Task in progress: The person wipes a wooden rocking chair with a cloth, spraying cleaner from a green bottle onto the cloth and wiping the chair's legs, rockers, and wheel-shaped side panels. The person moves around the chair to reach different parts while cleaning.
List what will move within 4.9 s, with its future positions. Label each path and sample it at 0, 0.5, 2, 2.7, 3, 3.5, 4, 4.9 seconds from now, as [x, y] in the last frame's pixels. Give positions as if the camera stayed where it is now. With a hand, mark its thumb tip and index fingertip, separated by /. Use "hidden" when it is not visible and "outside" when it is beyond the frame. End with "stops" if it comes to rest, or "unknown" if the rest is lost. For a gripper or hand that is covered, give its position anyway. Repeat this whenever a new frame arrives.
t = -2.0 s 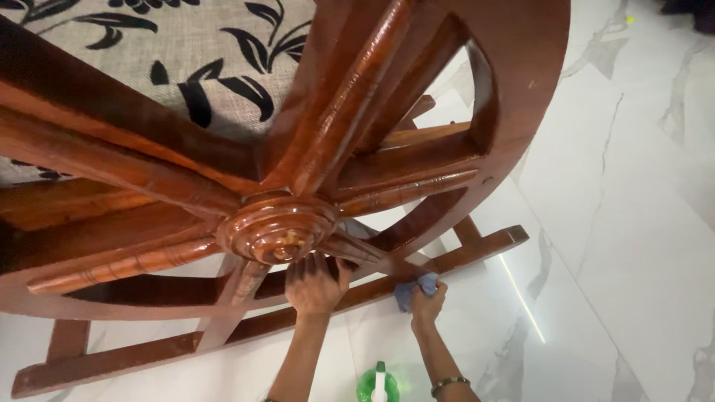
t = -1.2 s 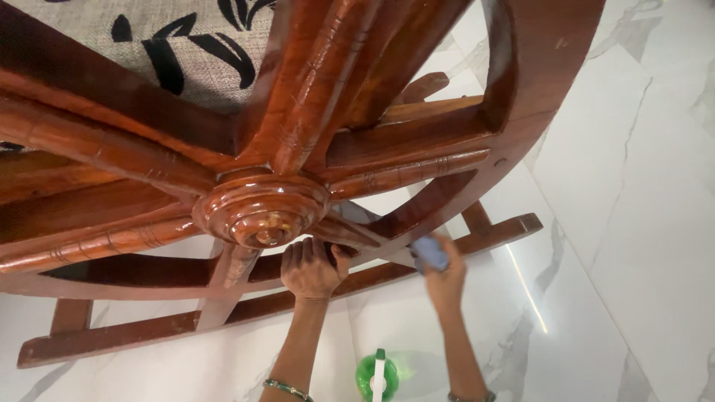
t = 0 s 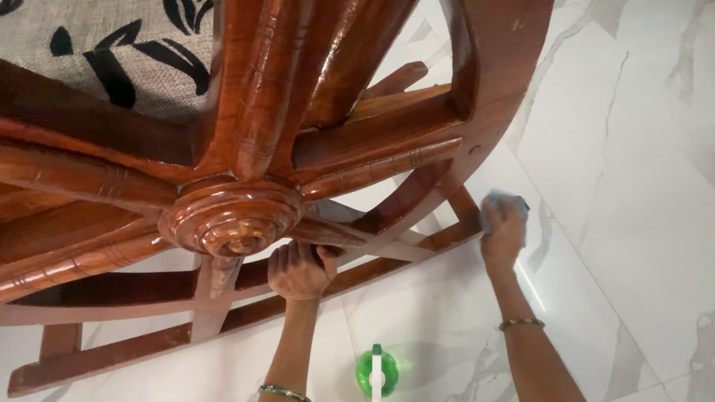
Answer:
blue cloth: [503, 209] [515, 206] [408, 255] [487, 179] [425, 233] [427, 234] [505, 157] [411, 233]
right hand: [490, 235]/[481, 208] [501, 231]/[497, 207] [405, 271]/[413, 240] [483, 195]/[509, 158] [428, 224]/[436, 203] [432, 227]/[444, 202] [495, 169]/[522, 124] [408, 215]/[398, 210]

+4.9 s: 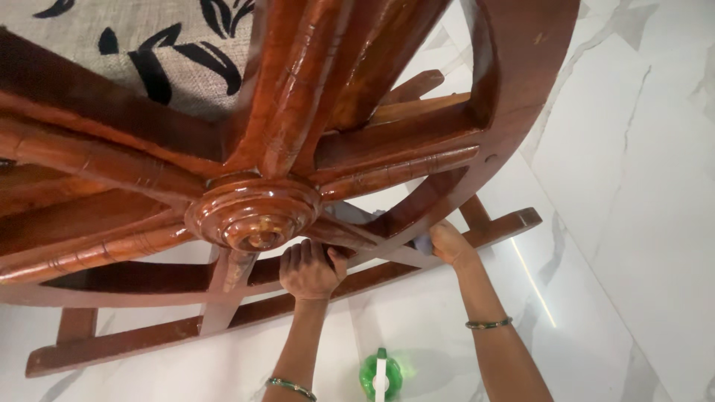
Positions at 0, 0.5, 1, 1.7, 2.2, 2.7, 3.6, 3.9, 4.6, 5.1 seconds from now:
blue cloth: [422, 240] [452, 232] [469, 239] [448, 269] [457, 263] [442, 302] [407, 317] [393, 324] [392, 325] [385, 274]
left hand: [329, 244]/[319, 248] [331, 245]/[321, 247] [331, 246]/[320, 246] [326, 247]/[318, 251] [326, 247]/[318, 244] [422, 311]/[383, 296] outside/[368, 348] [383, 391]/[382, 359] [380, 384]/[382, 364] [353, 391]/[340, 339]
right hand: [420, 221]/[410, 217] [466, 249]/[449, 237] [453, 273]/[446, 245] [450, 268]/[460, 270] [459, 260]/[468, 263] [458, 303]/[444, 289] [409, 323]/[403, 293] [403, 333]/[386, 305] [401, 334]/[383, 310] [394, 289]/[387, 270]

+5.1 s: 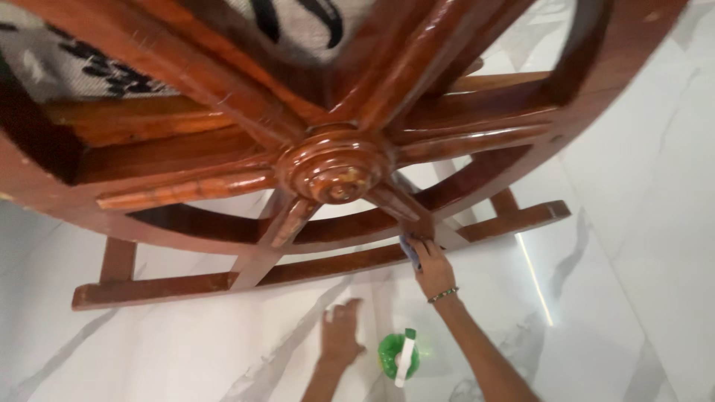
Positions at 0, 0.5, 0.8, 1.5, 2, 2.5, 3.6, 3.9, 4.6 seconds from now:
blue cloth: [410, 248] [318, 262] [394, 248] [287, 271] [427, 238] [319, 255] [279, 280] [276, 287] [304, 266]
left hand: [365, 352]/[358, 302] [255, 298]/[227, 277] [222, 303]/[209, 264] [236, 312]/[222, 270] [230, 320]/[220, 269] [232, 320]/[222, 270] [232, 327]/[221, 270] [233, 328]/[221, 270] [274, 259]/[254, 234]
right hand: [417, 264]/[413, 244] [343, 275]/[317, 263] [420, 263]/[387, 246] [307, 286]/[277, 270] [425, 259]/[409, 235] [343, 268]/[308, 260] [279, 268]/[281, 262] [277, 271]/[282, 263] [310, 245]/[306, 238]

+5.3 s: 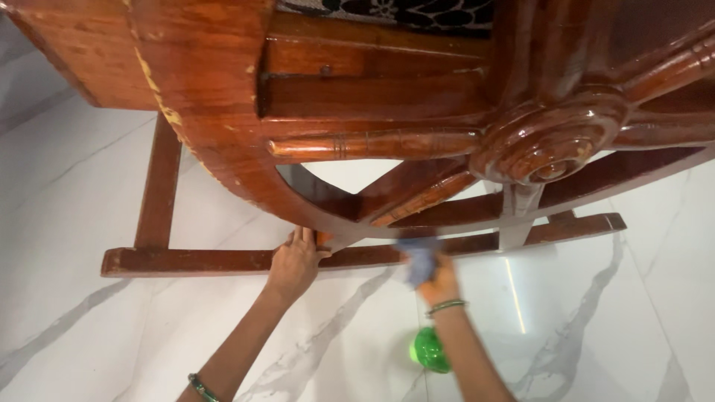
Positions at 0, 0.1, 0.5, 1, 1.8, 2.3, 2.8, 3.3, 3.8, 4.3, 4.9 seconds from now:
blue cloth: [418, 259] [483, 254] [471, 246] [484, 256] [510, 251] [504, 252] [508, 251] [503, 246] [405, 254] [401, 250] [396, 245]
right hand: [440, 248]/[426, 241] [483, 245]/[471, 234] [485, 235]/[478, 225] [497, 243]/[492, 234] [491, 265]/[495, 253] [491, 262]/[492, 247] [492, 258]/[488, 235] [483, 259]/[488, 241] [416, 259]/[404, 249] [431, 247]/[432, 244] [410, 245]/[412, 241]

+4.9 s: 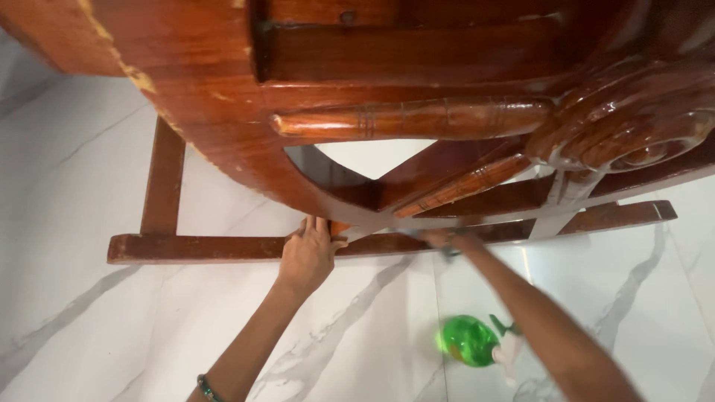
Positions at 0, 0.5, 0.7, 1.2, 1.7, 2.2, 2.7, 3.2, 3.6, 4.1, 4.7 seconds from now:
blue cloth: [413, 233] [366, 244] [363, 258] [476, 252] [485, 260] [497, 271] [539, 286] [531, 282] [528, 287] [478, 228] [454, 236]
green spray bottle: [474, 341] [474, 341] [474, 341] [474, 341] [474, 341] [474, 341] [516, 343] [513, 341] [508, 341] [502, 365] [502, 365]
left hand: [344, 242]/[322, 214] [348, 243]/[322, 212] [349, 242]/[323, 211] [349, 239]/[325, 207] [348, 243]/[322, 201] [459, 368]/[456, 297] [502, 354]/[509, 318] [502, 353]/[507, 322] [502, 355]/[502, 324] [378, 263]/[352, 233] [367, 230]/[352, 216]
right hand: [429, 233]/[431, 229] [360, 246]/[364, 243] [344, 272]/[334, 250] [466, 246]/[488, 246] [309, 260]/[323, 250] [509, 283]/[498, 255] [552, 291]/[531, 274] [546, 287]/[523, 272] [543, 290]/[522, 278] [451, 231]/[483, 213] [439, 238]/[466, 228]

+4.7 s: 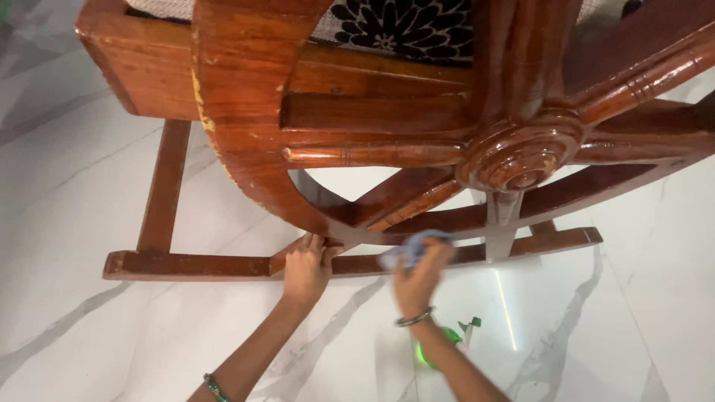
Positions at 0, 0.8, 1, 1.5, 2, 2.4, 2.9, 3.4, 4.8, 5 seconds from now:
blue cloth: [413, 250] [340, 245] [263, 206] [292, 215] [308, 231] [272, 217] [314, 216] [335, 212] [324, 203] [313, 182]
left hand: [337, 245]/[324, 233] [317, 251]/[318, 237] [322, 255]/[321, 240] [323, 243]/[318, 222] [262, 202]/[287, 203] [184, 177]/[252, 159] [273, 192]/[271, 165] [259, 183]/[267, 161] [260, 184]/[268, 166] [257, 185]/[265, 170]
right hand: [401, 252]/[423, 243] [320, 253]/[333, 232] [256, 240]/[246, 215] [282, 243]/[272, 219] [303, 249]/[284, 229] [259, 231]/[248, 217] [306, 241]/[293, 222] [323, 219]/[329, 195] [319, 209]/[328, 190] [299, 182]/[302, 168]

